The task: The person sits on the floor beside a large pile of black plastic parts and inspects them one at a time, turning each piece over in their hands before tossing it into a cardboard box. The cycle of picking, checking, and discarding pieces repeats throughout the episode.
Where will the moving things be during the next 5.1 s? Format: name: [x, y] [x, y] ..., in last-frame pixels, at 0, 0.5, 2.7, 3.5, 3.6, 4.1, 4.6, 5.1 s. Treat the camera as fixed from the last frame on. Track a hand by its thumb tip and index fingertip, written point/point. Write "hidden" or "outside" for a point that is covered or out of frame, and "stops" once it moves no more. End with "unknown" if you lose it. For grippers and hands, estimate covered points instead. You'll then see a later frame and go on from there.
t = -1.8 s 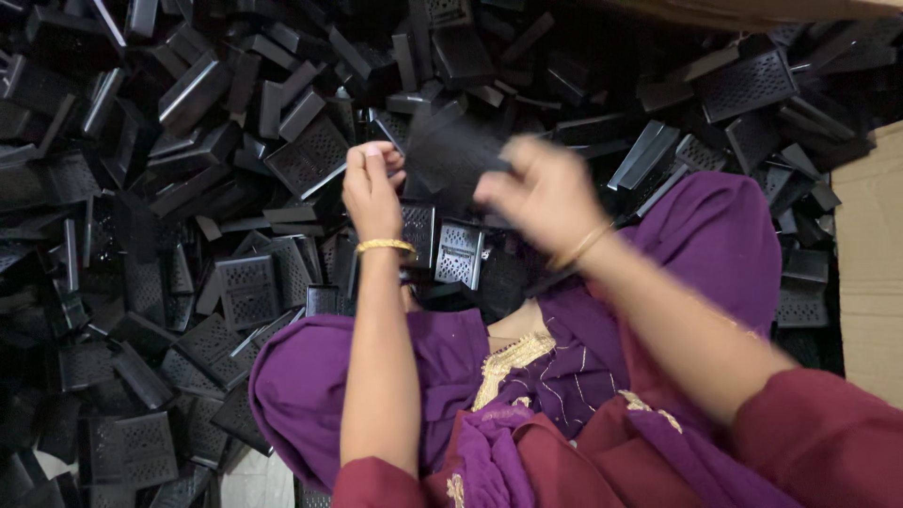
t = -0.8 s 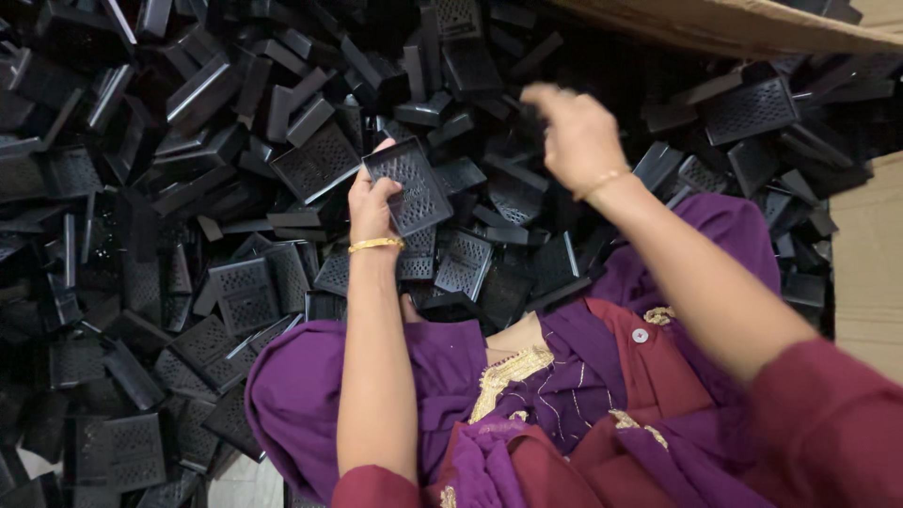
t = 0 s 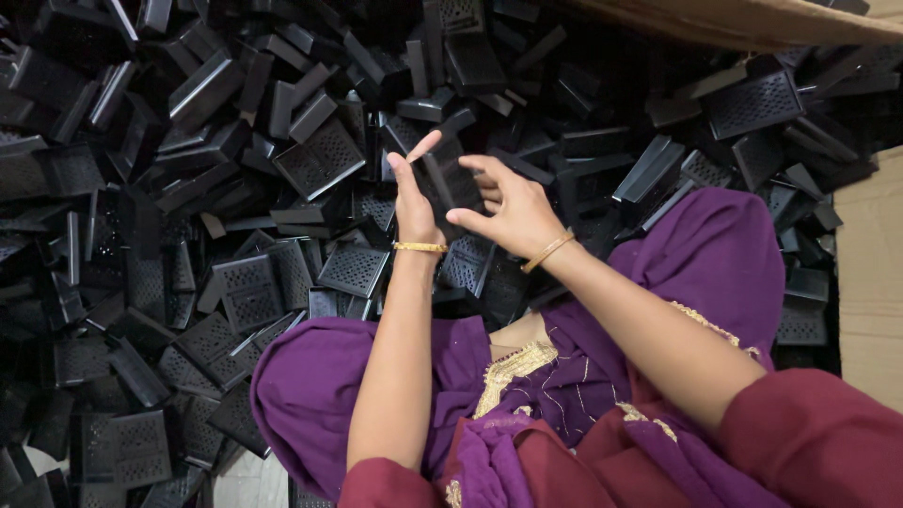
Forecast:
black perforated plastic case half: [429, 190] [436, 207] hidden hidden hidden hidden hidden hidden
black perforated plastic case half: [454, 181] [444, 204] hidden hidden hidden hidden hidden hidden
black perforated plastic case half: hidden hidden hidden [496, 168] [491, 180] [481, 213] [480, 180] [473, 194]
left hand: [388, 157]/[434, 135] [399, 152]/[439, 159] [455, 213]/[431, 159] [404, 164]/[440, 159] [401, 167]/[437, 163] [427, 170]/[465, 159] [413, 164]/[459, 148] [421, 164]/[463, 147]
right hand: [454, 217]/[465, 157] [458, 227]/[453, 189] unknown

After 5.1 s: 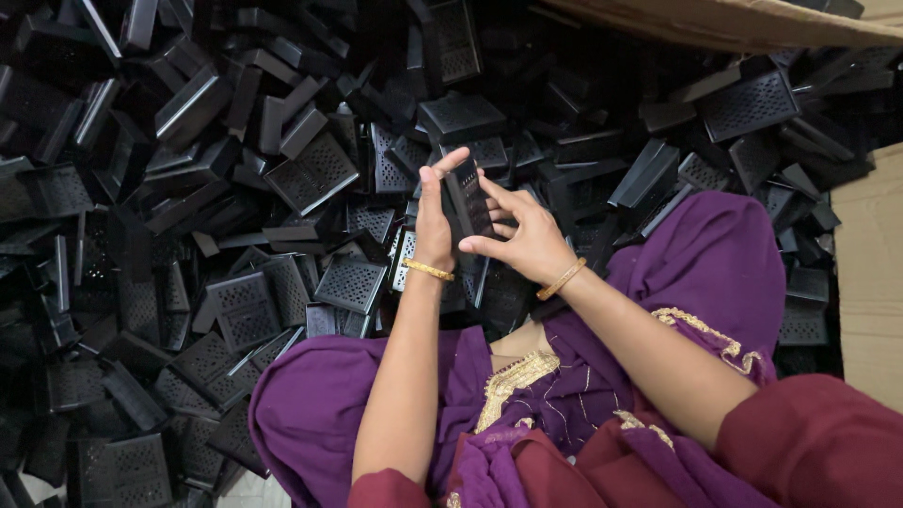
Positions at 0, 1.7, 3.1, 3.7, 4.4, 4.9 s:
black plastic case half: hidden [416, 126] [555, 204] [568, 212] [544, 245] [607, 86]
black perforated plastic case half: hidden hidden [585, 199] [583, 211] [555, 242] [617, 83]
left hand: [416, 172]/[459, 153] [379, 129]/[374, 100] [539, 146]/[578, 135] [557, 151]/[595, 144] [548, 162]/[541, 189] [489, 134]/[503, 119]

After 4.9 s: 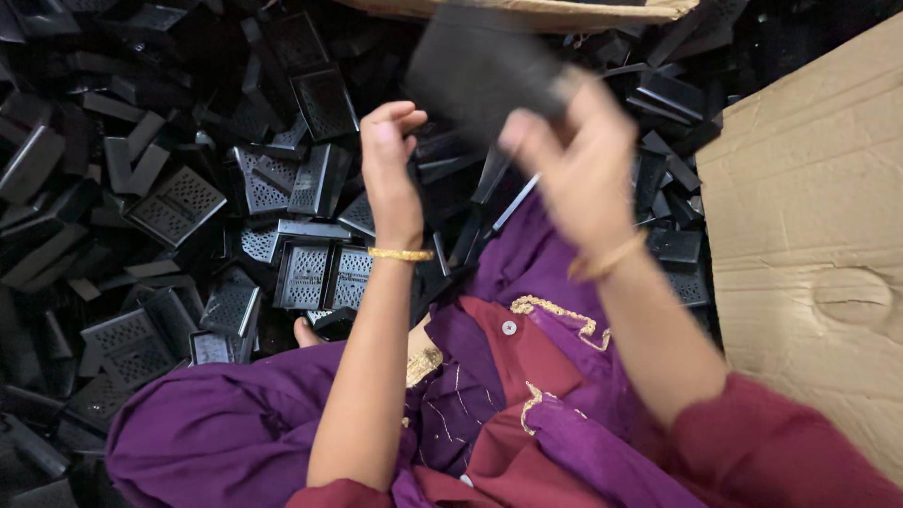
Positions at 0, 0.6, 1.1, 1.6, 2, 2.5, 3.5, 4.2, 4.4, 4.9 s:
black perforated plastic case half: hidden hidden [423, 170] [504, 193] [506, 194] [517, 198] hidden hidden hidden hidden
black perforated plastic case half: [667, 97] [653, 97] [638, 127] [523, 190] [523, 190] [528, 195] hidden hidden hidden hidden
black perforated plastic case half: [361, 214] [361, 214] [361, 214] [361, 214] [361, 214] [361, 214] hidden [375, 155] [431, 170] [446, 171]
black perforated plastic case half: hidden hidden hidden [606, 160] [606, 160] [606, 160] [606, 160] [583, 115] [484, 146] [462, 166]
left hand: [393, 136]/[408, 119] [444, 173]/[441, 152] [370, 153]/[404, 118] [483, 152]/[518, 138] [484, 153]/[526, 139] [500, 161]/[543, 154] [427, 240]/[399, 177] [342, 149]/[339, 104] [375, 117]/[419, 107] [409, 126]/[457, 106]
right hand: [508, 123]/[524, 81] [647, 121]/[660, 72] [616, 167]/[645, 110] [506, 224]/[525, 164] [507, 228]/[526, 163] [512, 237]/[509, 193] outside [572, 149]/[602, 103] [473, 186]/[497, 117] [454, 213]/[474, 140]

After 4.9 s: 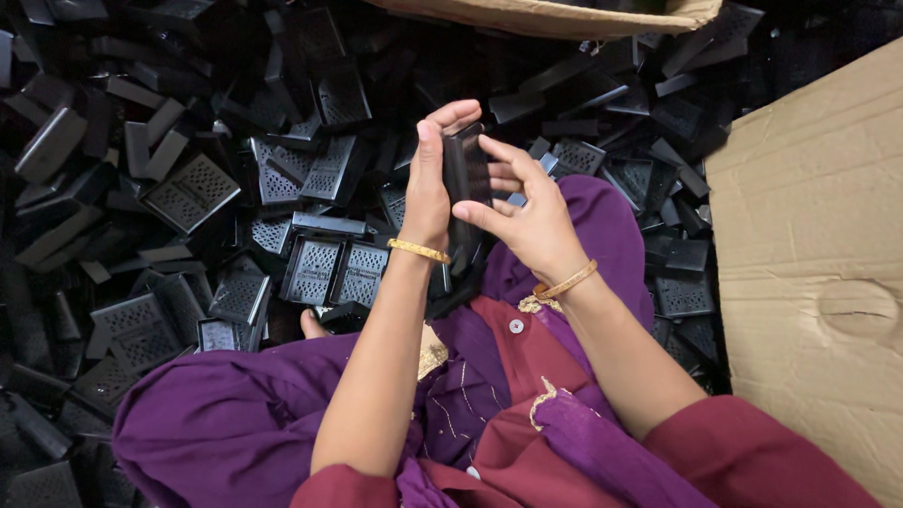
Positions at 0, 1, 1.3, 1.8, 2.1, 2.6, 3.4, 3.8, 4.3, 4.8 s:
black perforated plastic case half: [459, 169] [573, 12] hidden hidden hidden hidden hidden hidden hidden hidden
black perforated plastic case half: [473, 167] [578, 13] hidden hidden hidden hidden hidden hidden hidden hidden
black plastic case half: hidden hidden hidden [394, 172] [425, 186] [428, 180] [447, 178] [444, 178] [448, 180] [417, 171]
black perforated plastic case half: hidden hidden hidden [454, 249] [444, 152] [456, 159] [459, 174] [455, 174] [460, 179] [456, 201]
left hand: [421, 125]/[468, 108] [397, 114]/[384, 89] [466, 211]/[435, 163] [369, 165]/[357, 146] [418, 174]/[413, 130] [380, 146]/[428, 131] [399, 133]/[449, 116] [395, 129]/[449, 114] [402, 130]/[455, 104] [353, 137]/[408, 106]
right hand: [462, 214]/[484, 142] outside unknown

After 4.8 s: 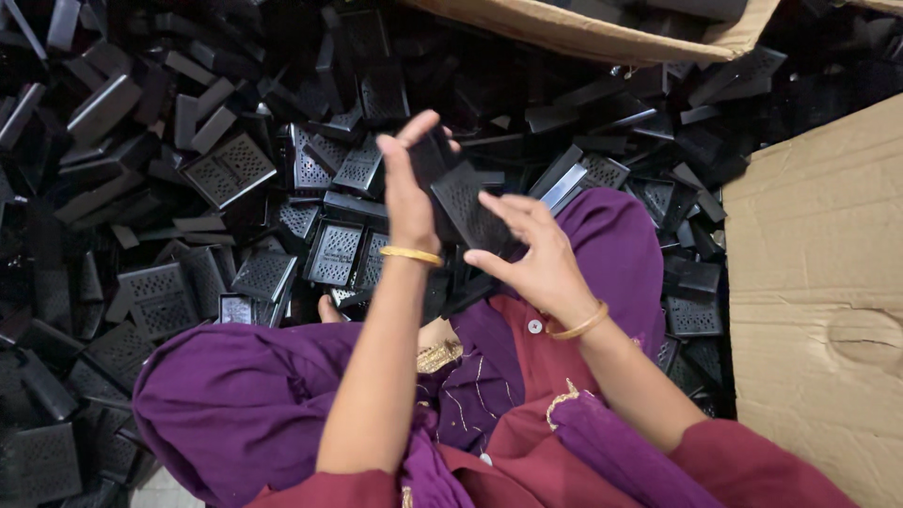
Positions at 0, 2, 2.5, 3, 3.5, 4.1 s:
black plastic case half: hidden [441, 206] [378, 156] [416, 193] [426, 204] hidden
black perforated plastic case half: hidden hidden [472, 188] [432, 197] [456, 179] [489, 194]
left hand: [380, 137]/[434, 113] [413, 204]/[410, 180] [354, 187]/[350, 154] [394, 159]/[411, 140] [396, 159]/[427, 151] [358, 175]/[366, 166]
right hand: [472, 260]/[484, 197] [488, 126]/[483, 128] [491, 228]/[491, 224] [438, 212]/[434, 167] [448, 212]/[461, 160] [483, 185]/[492, 149]

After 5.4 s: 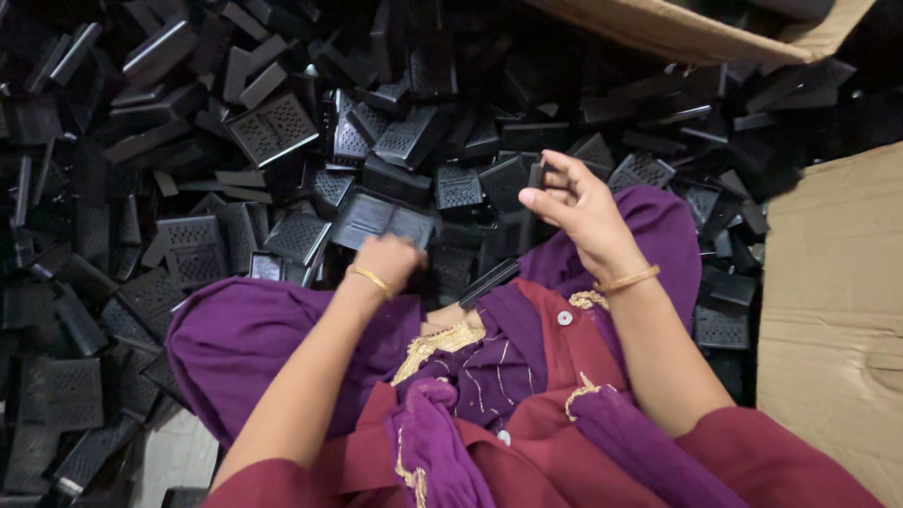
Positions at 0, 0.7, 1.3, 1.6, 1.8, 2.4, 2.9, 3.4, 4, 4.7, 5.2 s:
black perforated plastic case half: [533, 202] [480, 197] [483, 192] [473, 213] [435, 180] hidden hidden hidden hidden hidden hidden
black plastic case half: hidden [446, 178] [472, 198] [464, 218] [429, 188] hidden hidden hidden hidden hidden hidden
black perforated plastic case half: hidden [404, 232] [404, 232] [404, 232] [404, 232] [408, 236] [423, 196] [461, 204] [465, 204] [470, 204] [456, 234]
black perforated plastic case half: hidden hidden hidden hidden hidden hidden [557, 158] [488, 200] [483, 202] [484, 203] [469, 234]
black perforated plastic case half: [364, 223] [297, 243] stops
left hand: [402, 265]/[414, 256] [419, 167]/[456, 160] [458, 181]/[475, 156] [439, 139]/[456, 165] [384, 120]/[418, 149] [381, 207]/[379, 201] [410, 185]/[412, 145] [431, 156]/[474, 156] [435, 149]/[482, 139] [445, 155]/[484, 139] [423, 144]/[456, 192]
right hand: [530, 196]/[542, 155] [465, 219]/[496, 161] [482, 195]/[493, 151] [465, 211]/[453, 211] [463, 230]/[471, 207] [631, 82]/[622, 77] [571, 158]/[577, 127] [476, 220]/[505, 169] [471, 231]/[499, 170] [477, 235]/[497, 175] [480, 249]/[466, 212]

